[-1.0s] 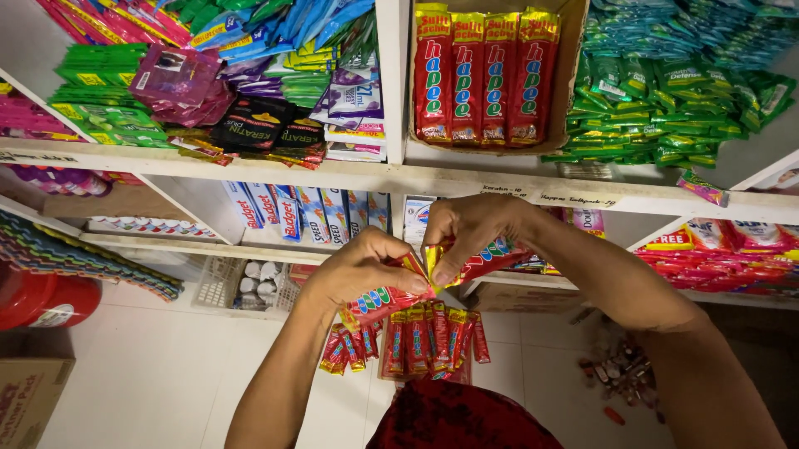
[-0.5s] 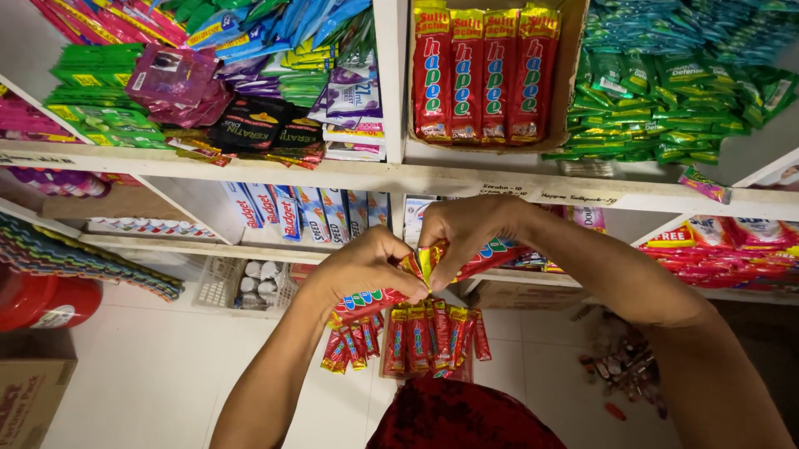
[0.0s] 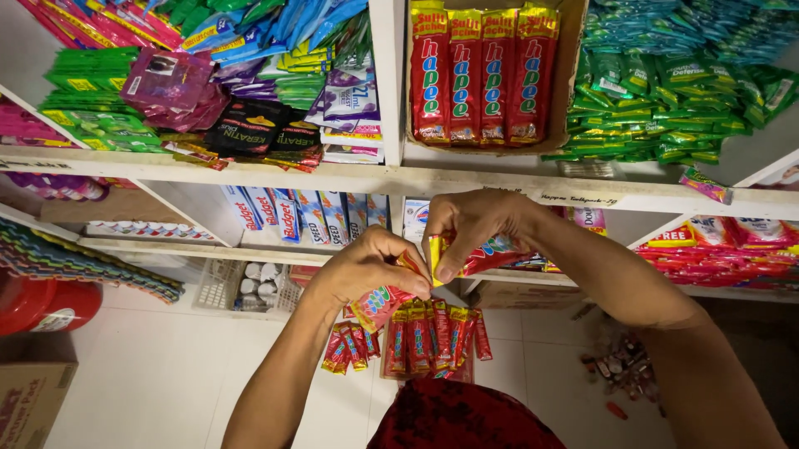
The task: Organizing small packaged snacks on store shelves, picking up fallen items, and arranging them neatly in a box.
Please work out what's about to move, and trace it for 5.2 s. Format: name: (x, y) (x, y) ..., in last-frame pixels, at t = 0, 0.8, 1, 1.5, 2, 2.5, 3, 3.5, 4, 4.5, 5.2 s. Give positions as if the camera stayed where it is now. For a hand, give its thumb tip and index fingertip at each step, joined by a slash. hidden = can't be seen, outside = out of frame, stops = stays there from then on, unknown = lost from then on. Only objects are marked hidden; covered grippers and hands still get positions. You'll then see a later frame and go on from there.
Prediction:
red Hapee toothpaste sachet: (487, 252) (514, 239) (475, 215) (480, 167) (545, 44) (498, 69) (498, 70) (519, 48) stops
red Hapee toothpaste sachet: (381, 301) (379, 301) (413, 297) (426, 274) (429, 244) (441, 222) (435, 217) (442, 205) (436, 175) (456, 132) (483, 109)
left hand: (422, 289)/(427, 284) (406, 274)/(409, 267) (445, 269)/(449, 261) (461, 240)/(465, 235) (461, 204)/(461, 198) (482, 182)/(481, 174) (478, 180)/(476, 170) (452, 145)/(454, 147) (412, 97)/(418, 97) (460, 134)/(455, 99) (475, 103)/(468, 73)
right hand: (446, 284)/(438, 279) (458, 242)/(448, 239) (439, 180)/(431, 178) (449, 207)/(446, 183) (514, 69)/(522, 41) (492, 80)/(500, 55) (486, 108)/(501, 62) (478, 131)/(486, 120) (463, 229)/(459, 222) (493, 191)/(492, 194) (526, 166)/(521, 171)

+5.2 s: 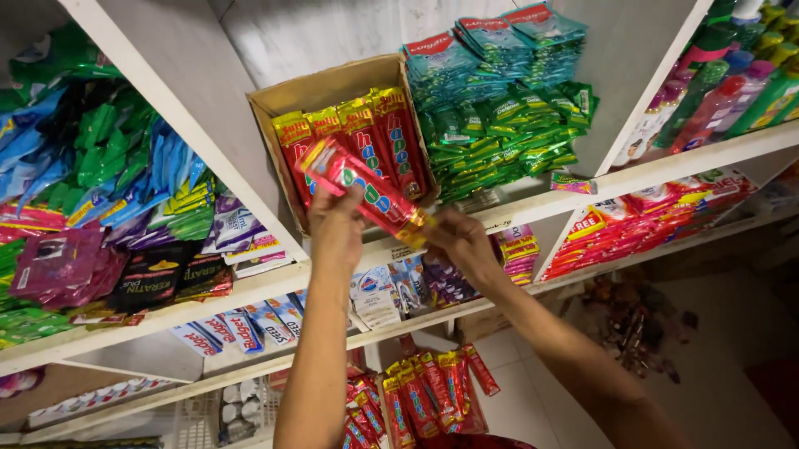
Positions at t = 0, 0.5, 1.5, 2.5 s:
red Hapee toothpaste sachet: (368, 193) (388, 153) (328, 159) (392, 138)
left hand: (359, 190)/(343, 168) (370, 197)/(358, 171) (344, 167)/(337, 159) (383, 178)/(381, 155)
right hand: (426, 227)/(425, 232) (398, 86)/(399, 85) (402, 168)/(407, 151) (415, 178)/(415, 166)

